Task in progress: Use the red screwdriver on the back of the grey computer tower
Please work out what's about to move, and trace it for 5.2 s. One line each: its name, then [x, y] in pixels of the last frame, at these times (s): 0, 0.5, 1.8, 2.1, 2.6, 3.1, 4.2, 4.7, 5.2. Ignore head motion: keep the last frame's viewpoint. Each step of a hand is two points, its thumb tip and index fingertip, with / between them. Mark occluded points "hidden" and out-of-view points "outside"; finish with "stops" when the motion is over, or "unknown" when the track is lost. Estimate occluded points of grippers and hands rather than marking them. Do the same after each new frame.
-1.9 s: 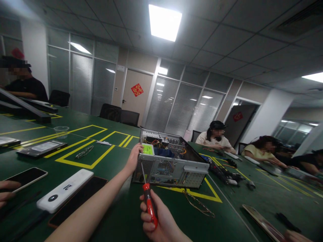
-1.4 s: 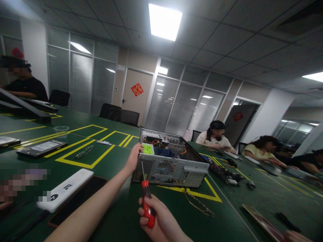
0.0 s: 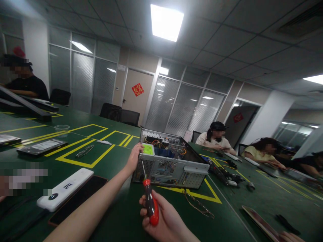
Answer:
right hand: [150, 188]/[143, 196] [142, 186]/[139, 193] [151, 182]/[144, 188] [151, 184]/[148, 192] [149, 186]/[140, 191] [148, 186]/[138, 191] [150, 183]/[148, 192] [149, 182]/[143, 189] [151, 183]/[144, 188]

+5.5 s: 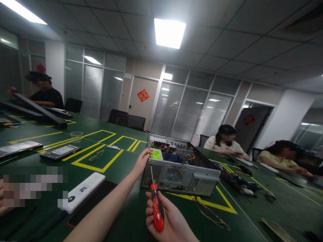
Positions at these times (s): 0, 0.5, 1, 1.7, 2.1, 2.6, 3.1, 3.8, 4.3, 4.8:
right hand: [158, 189]/[149, 193] [160, 189]/[153, 195] [159, 190]/[153, 197] [162, 186]/[154, 192] [160, 188]/[153, 195] [159, 189]/[155, 194] [160, 188]/[153, 191] [162, 186]/[155, 191] [159, 189]/[155, 194] [159, 190]/[155, 197]

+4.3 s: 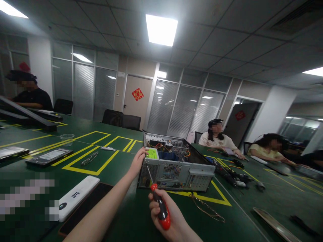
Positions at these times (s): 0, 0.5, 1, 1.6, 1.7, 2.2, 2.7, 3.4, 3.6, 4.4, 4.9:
red and black screwdriver: [157, 197] [156, 200] [143, 220] [143, 219] [144, 218] [141, 219] [140, 219] [138, 219] [140, 217] [139, 220] [139, 221]
right hand: [156, 189]/[152, 194] [156, 189]/[153, 196] [142, 210]/[138, 217] [143, 210]/[139, 216] [143, 210]/[139, 216] [140, 210]/[137, 216] [137, 206]/[137, 216] [141, 227]/[134, 218] [140, 214]/[136, 216] [142, 229]/[132, 215] [139, 205]/[136, 214]

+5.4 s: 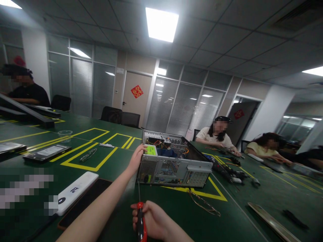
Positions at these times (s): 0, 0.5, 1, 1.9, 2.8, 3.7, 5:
red and black screwdriver: [141, 214] [142, 213] [145, 213] [148, 211] [140, 212] [139, 216] [166, 214]
right hand: [140, 208]/[133, 207] [139, 198]/[135, 205] [143, 201]/[137, 203] [146, 192]/[142, 203] [138, 209]/[135, 199] [140, 225]/[138, 216] [165, 206]/[160, 211]

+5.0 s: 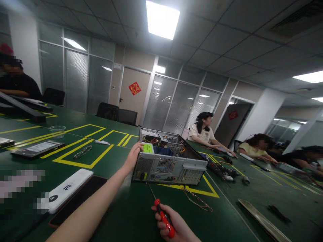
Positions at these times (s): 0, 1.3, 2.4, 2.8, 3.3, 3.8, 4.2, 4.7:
red and black screwdriver: [160, 210] [158, 211] [149, 212] [153, 212] [143, 213] [136, 212] stops
right hand: [160, 203]/[155, 208] [158, 212]/[154, 215] [156, 235]/[146, 212] [156, 236]/[148, 223] outside/[138, 229] [142, 240]/[131, 232] [141, 238]/[131, 231] [142, 236]/[128, 228]

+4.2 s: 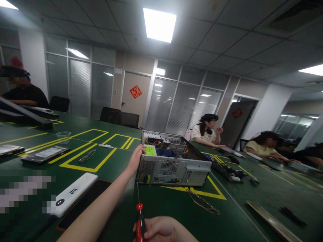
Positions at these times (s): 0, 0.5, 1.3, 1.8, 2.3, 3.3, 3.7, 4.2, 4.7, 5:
red and black screwdriver: [140, 214] [141, 215] [145, 213] [148, 213] [149, 212] [145, 213] [142, 214] [147, 212] stops
right hand: outside/[136, 236] [147, 240]/[133, 233] [145, 210]/[140, 220] [152, 209]/[143, 221] [149, 208]/[145, 217] [146, 209]/[139, 222] [147, 210]/[136, 219] [148, 206]/[142, 217] stops

